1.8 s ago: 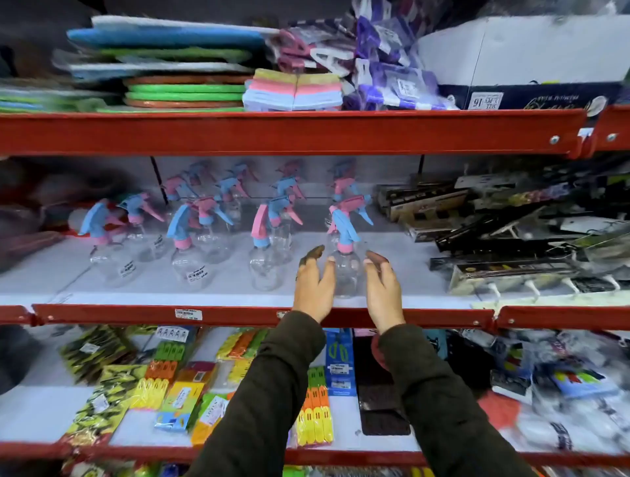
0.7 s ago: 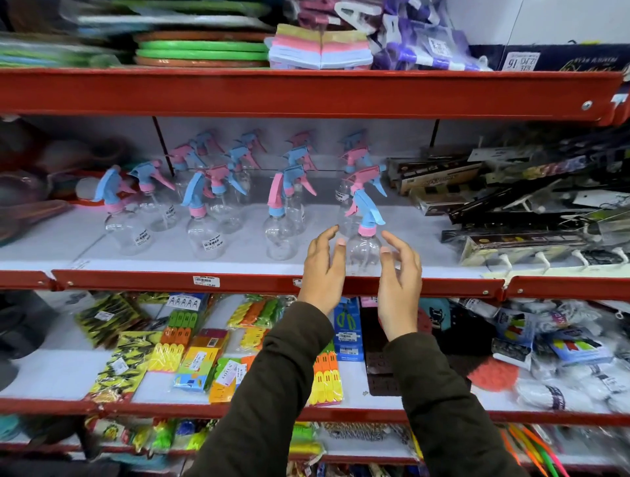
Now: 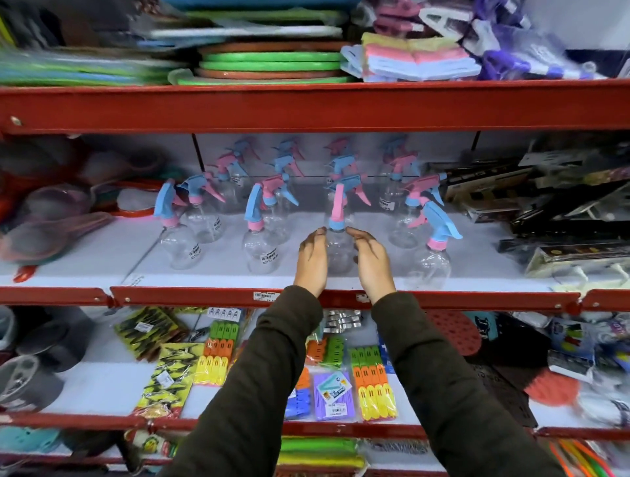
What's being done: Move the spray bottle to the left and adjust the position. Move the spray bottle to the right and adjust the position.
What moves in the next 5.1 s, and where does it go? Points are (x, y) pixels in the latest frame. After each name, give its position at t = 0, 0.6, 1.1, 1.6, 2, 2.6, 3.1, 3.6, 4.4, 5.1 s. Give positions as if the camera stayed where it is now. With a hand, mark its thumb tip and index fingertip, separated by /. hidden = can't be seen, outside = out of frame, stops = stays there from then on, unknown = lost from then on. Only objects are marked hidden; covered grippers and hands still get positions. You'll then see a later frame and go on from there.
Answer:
clear spray bottle with pink head: (338, 234) (344, 251) stops
clear spray bottle with blue head: (257, 234) (257, 234) (257, 234) (258, 240) (255, 250) (250, 250) stops
clear spray bottle with blue head: (174, 230) (174, 230) (174, 230) (174, 230) (174, 230) (174, 230) (166, 241) (160, 248) stops
left hand: (322, 232)/(334, 231) (323, 250)/(330, 243) (251, 252)/(257, 239) (230, 230)/(251, 234) (228, 244)/(250, 243) (138, 241)/(147, 231) (138, 236)/(160, 242) (122, 251)/(136, 241) (127, 234)/(158, 237) (103, 245)/(125, 234)
right hand: (357, 243)/(343, 233) (364, 261)/(354, 249) (296, 263)/(295, 247) (273, 248)/(266, 235) (271, 259)/(265, 243) (187, 252)/(188, 240) (178, 240)/(175, 237) (165, 244)/(178, 234) (164, 261)/(169, 252) (165, 265)/(172, 252)

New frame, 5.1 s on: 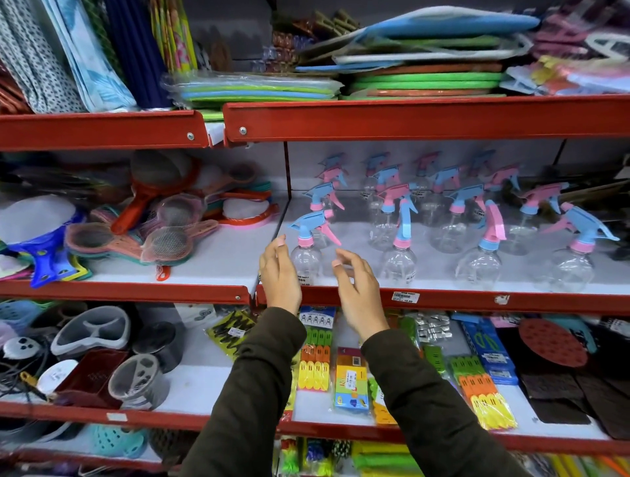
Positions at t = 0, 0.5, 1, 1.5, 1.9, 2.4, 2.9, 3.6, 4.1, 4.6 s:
left hand: (280, 243)/(284, 235) (374, 256)/(381, 251) (385, 246)/(393, 247) (385, 251)/(389, 245) (391, 251)/(384, 236) (478, 261)/(470, 253) (480, 252)/(479, 248) (475, 255)/(474, 248) (534, 257)/(540, 248) (572, 264)/(557, 255)
right hand: (336, 263)/(333, 251) (427, 259)/(417, 249) (424, 264)/(411, 257) (420, 263)/(414, 251) (443, 270)/(438, 255) (515, 261)/(505, 247) (522, 270)/(503, 263) (514, 266)/(497, 258) (584, 273)/(576, 262) (597, 263)/(575, 251)

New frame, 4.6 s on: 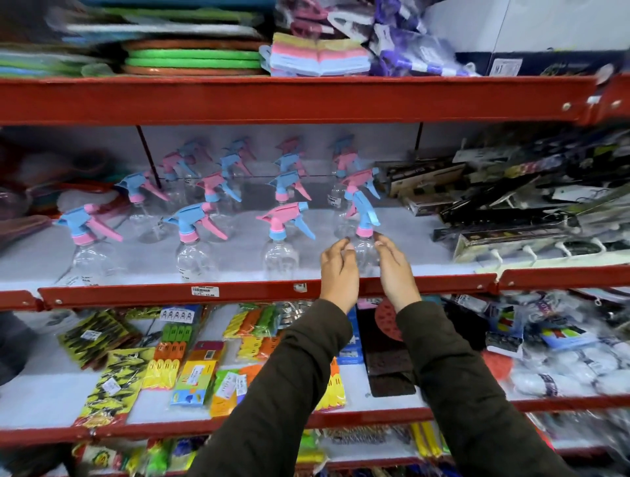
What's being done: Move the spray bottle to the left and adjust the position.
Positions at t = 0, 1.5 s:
right hand: (377, 246)/(370, 235) (395, 254)/(386, 239)

